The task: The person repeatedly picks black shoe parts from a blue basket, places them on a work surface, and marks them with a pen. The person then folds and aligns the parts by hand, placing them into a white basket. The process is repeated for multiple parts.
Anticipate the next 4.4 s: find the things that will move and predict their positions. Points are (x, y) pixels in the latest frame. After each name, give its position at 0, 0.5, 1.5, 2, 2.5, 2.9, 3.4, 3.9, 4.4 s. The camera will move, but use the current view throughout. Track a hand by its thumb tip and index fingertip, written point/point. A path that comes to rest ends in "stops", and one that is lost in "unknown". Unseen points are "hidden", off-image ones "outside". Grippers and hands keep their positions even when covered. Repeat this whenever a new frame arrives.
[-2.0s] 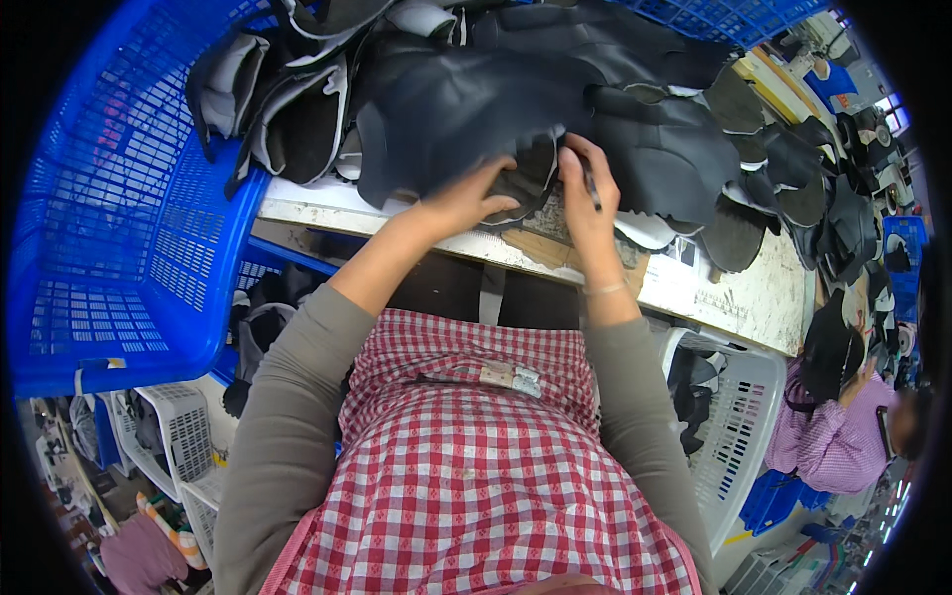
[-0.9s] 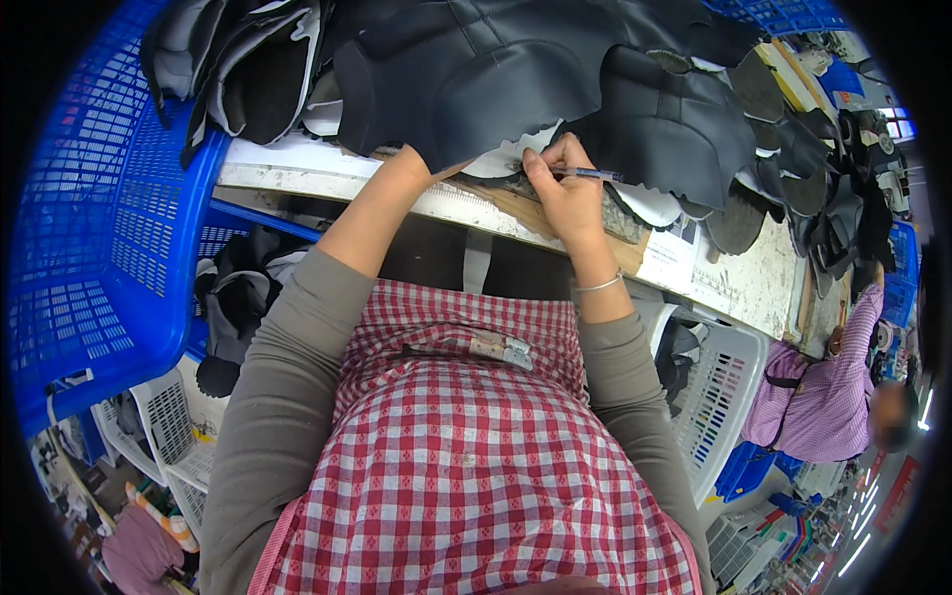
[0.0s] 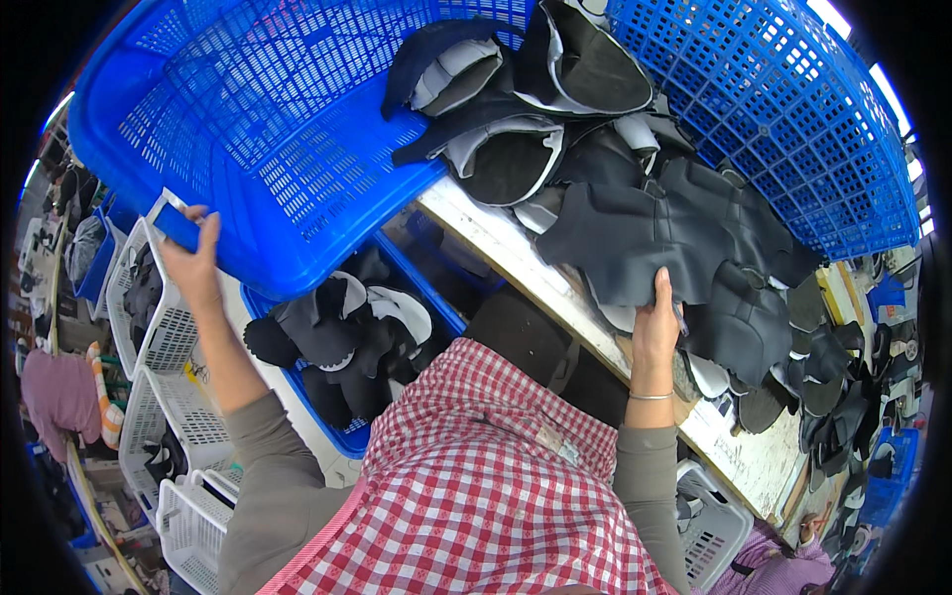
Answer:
black shoe upper: (632, 242) (634, 257) (665, 281) (605, 239) (586, 303) (592, 439) (661, 384) (665, 338) (760, 358)
marking pen: (680, 318) (679, 336) (671, 387) (688, 473) (704, 382) (703, 389) hidden hidden hidden
blue plastic basket: (268, 134) (293, 93) (425, 28) stops
left hand: (202, 217)/(173, 213) (273, 153)/(256, 157) (525, 166)/(523, 153) (549, 256)/(553, 204) (537, 314)/(546, 268) (563, 434)/(564, 410) (603, 382)/(639, 369) (604, 349)/(617, 342) (705, 389)/(739, 384)
right hand: (667, 270)/(662, 258) (666, 285)/(666, 272) (634, 327)/(655, 304) (681, 434)/(693, 419) (706, 369)/(708, 357) (724, 382)/(735, 366) (631, 428)/(658, 415) (649, 413)/(651, 403) (695, 468)/(671, 431)

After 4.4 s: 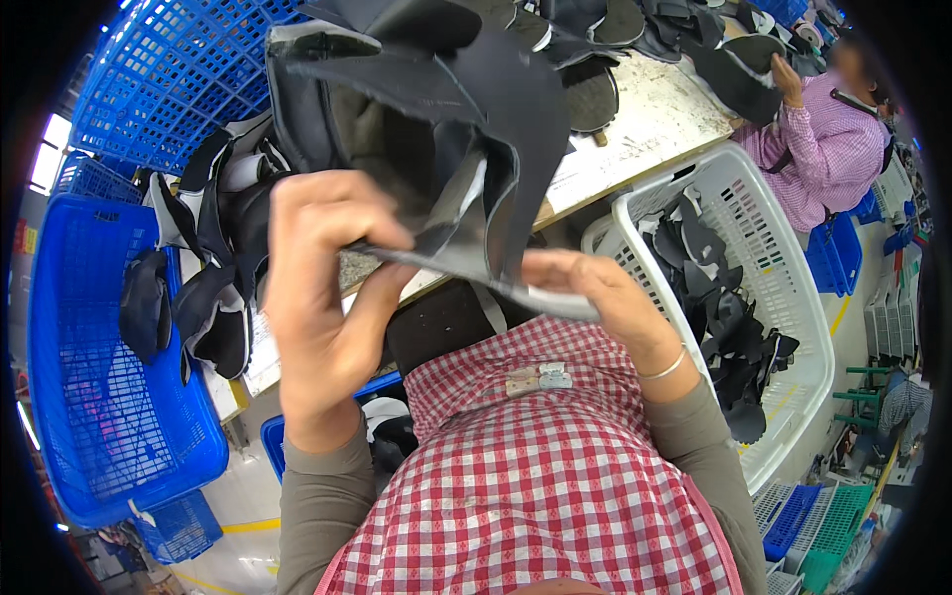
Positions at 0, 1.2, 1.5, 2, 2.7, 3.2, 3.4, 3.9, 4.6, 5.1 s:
black shoe upper: (431, 141) (440, 125) (423, 135) (419, 144) (413, 159) (428, 177) (431, 177) (439, 162) (460, 186) (446, 166)
left hand: (408, 264)/(392, 232) (398, 244)/(422, 215) (379, 253)/(396, 221) (378, 264)/(385, 233) (386, 276)/(393, 250) (418, 271)/(420, 249) (419, 273)/(419, 251) (415, 270)/(429, 242) (527, 274)/(550, 243) (479, 231)/(499, 208)
right hand: (569, 256)/(517, 262) (510, 178)/(478, 128) (438, 197)/(419, 182) (454, 184)/(443, 170) (462, 202)/(446, 190) (480, 222)/(463, 212) (487, 225)/(470, 215) (481, 220)/(477, 215) (511, 182)/(483, 187) (525, 169)/(513, 179)

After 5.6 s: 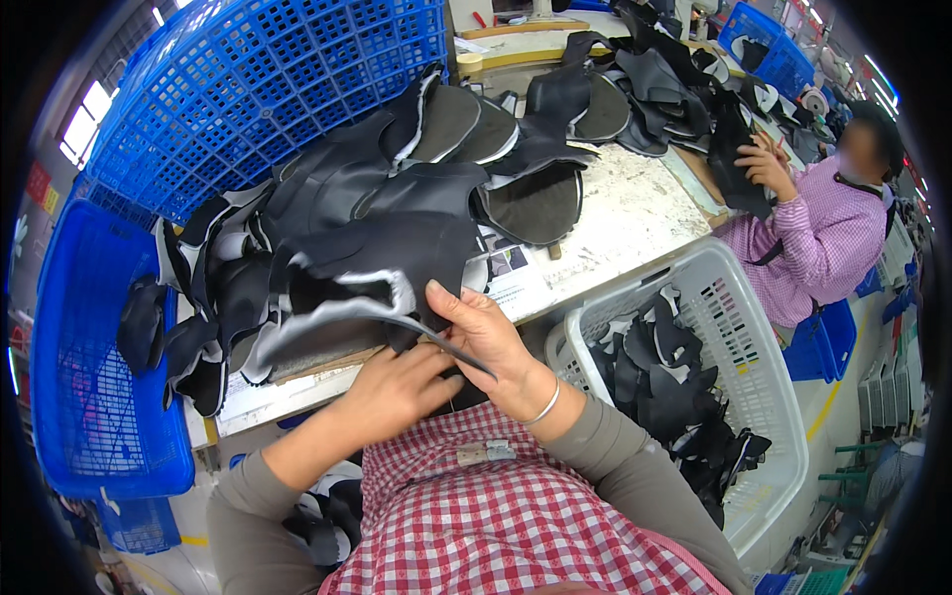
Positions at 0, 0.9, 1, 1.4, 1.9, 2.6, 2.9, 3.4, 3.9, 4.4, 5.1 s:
black shoe upper: (379, 283) (361, 305) (350, 313) (356, 319) (366, 343) (395, 361) (392, 369) (388, 366) (387, 365) (381, 354) (385, 351)
left hand: (437, 398)/(460, 381) (347, 342)/(364, 329) (345, 351)/(354, 343) (346, 375)/(344, 343) (359, 402)/(363, 374) unknown
right hand: (432, 284)/(419, 290) (392, 315)/(387, 312) (386, 318)/(386, 320) (393, 331)/(395, 341) (416, 359)/(414, 354) (429, 377)/(427, 366) (424, 378)/(427, 370) (417, 379)/(423, 374) (416, 376)/(417, 363) (423, 365)/(428, 360) (426, 362)/(423, 352)

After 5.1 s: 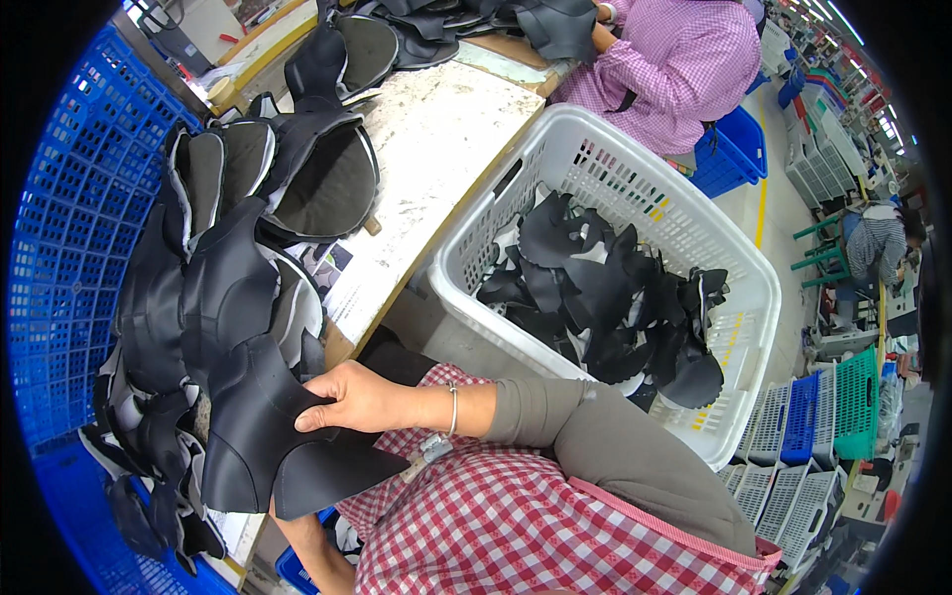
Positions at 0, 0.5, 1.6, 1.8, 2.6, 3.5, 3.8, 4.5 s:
black shoe upper: (275, 431) (275, 437) (263, 480) (276, 424) (363, 429) (361, 422) (367, 430) (369, 431)
left hand: (273, 474)/(263, 447) (273, 478)/(261, 450) (254, 522)/(241, 500) (258, 509)/(275, 481) (365, 477)/(315, 453) (379, 467)/(376, 444) stops
right hand: (302, 430)/(301, 415) (300, 433)/(299, 420) (278, 481)/(295, 456) (276, 515)/(272, 488) (411, 476)/(414, 472) (398, 472)/(393, 466) (402, 461)/(406, 447) (396, 457)/(408, 443)

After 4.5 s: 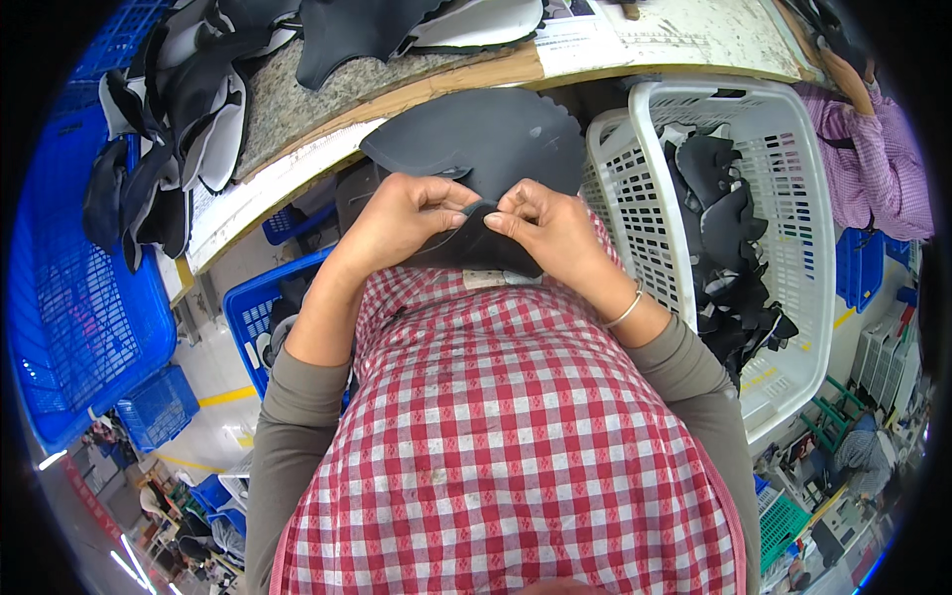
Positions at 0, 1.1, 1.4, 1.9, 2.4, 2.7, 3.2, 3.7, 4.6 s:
black shoe upper: (476, 176) (463, 228) (500, 226) (507, 221) (507, 220) (495, 224) (496, 228) (498, 219) (411, 236)
left hand: (454, 220)/(469, 203) (412, 193)/(429, 194) (461, 189)/(473, 185) (466, 187)/(484, 185) (471, 199)/(469, 176) (472, 208)/(459, 180) (470, 206)/(458, 191) (459, 190)/(457, 192) (288, 169)/(339, 156)
right hand: (487, 221)/(508, 217) (504, 224)/(517, 220) (520, 237)/(514, 219) (513, 228)/(516, 214) (517, 221)/(525, 210) (482, 229)/(509, 190) (487, 234)/(499, 193) (514, 210)/(547, 203) (510, 180)/(490, 163)

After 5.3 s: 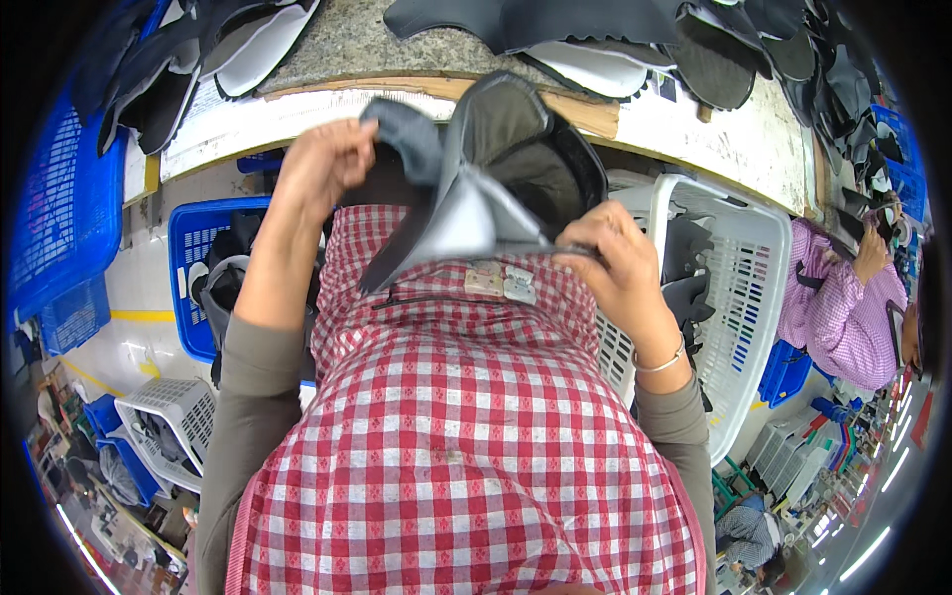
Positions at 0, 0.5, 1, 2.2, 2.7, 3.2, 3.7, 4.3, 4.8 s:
black shoe upper: (483, 186) (508, 175) (482, 188) (480, 208) (510, 192) (506, 178) (481, 192) (458, 205) (463, 209)
left hand: (370, 110)/(371, 126) (405, 224)/(425, 161) (474, 253)/(488, 205) (430, 284)/(450, 254) (523, 253)/(574, 224) (497, 165)/(509, 140) (441, 264)/(459, 264) (476, 184)/(479, 179) (453, 188)/(465, 183)
right hand: (559, 262)/(566, 244) (574, 220)/(569, 192) (572, 272)/(571, 258) (570, 300)/(571, 267) (601, 255)/(607, 232) (514, 208)/(514, 208) (496, 201)/(498, 184) (489, 225)/(492, 223) (492, 218)/(504, 201)

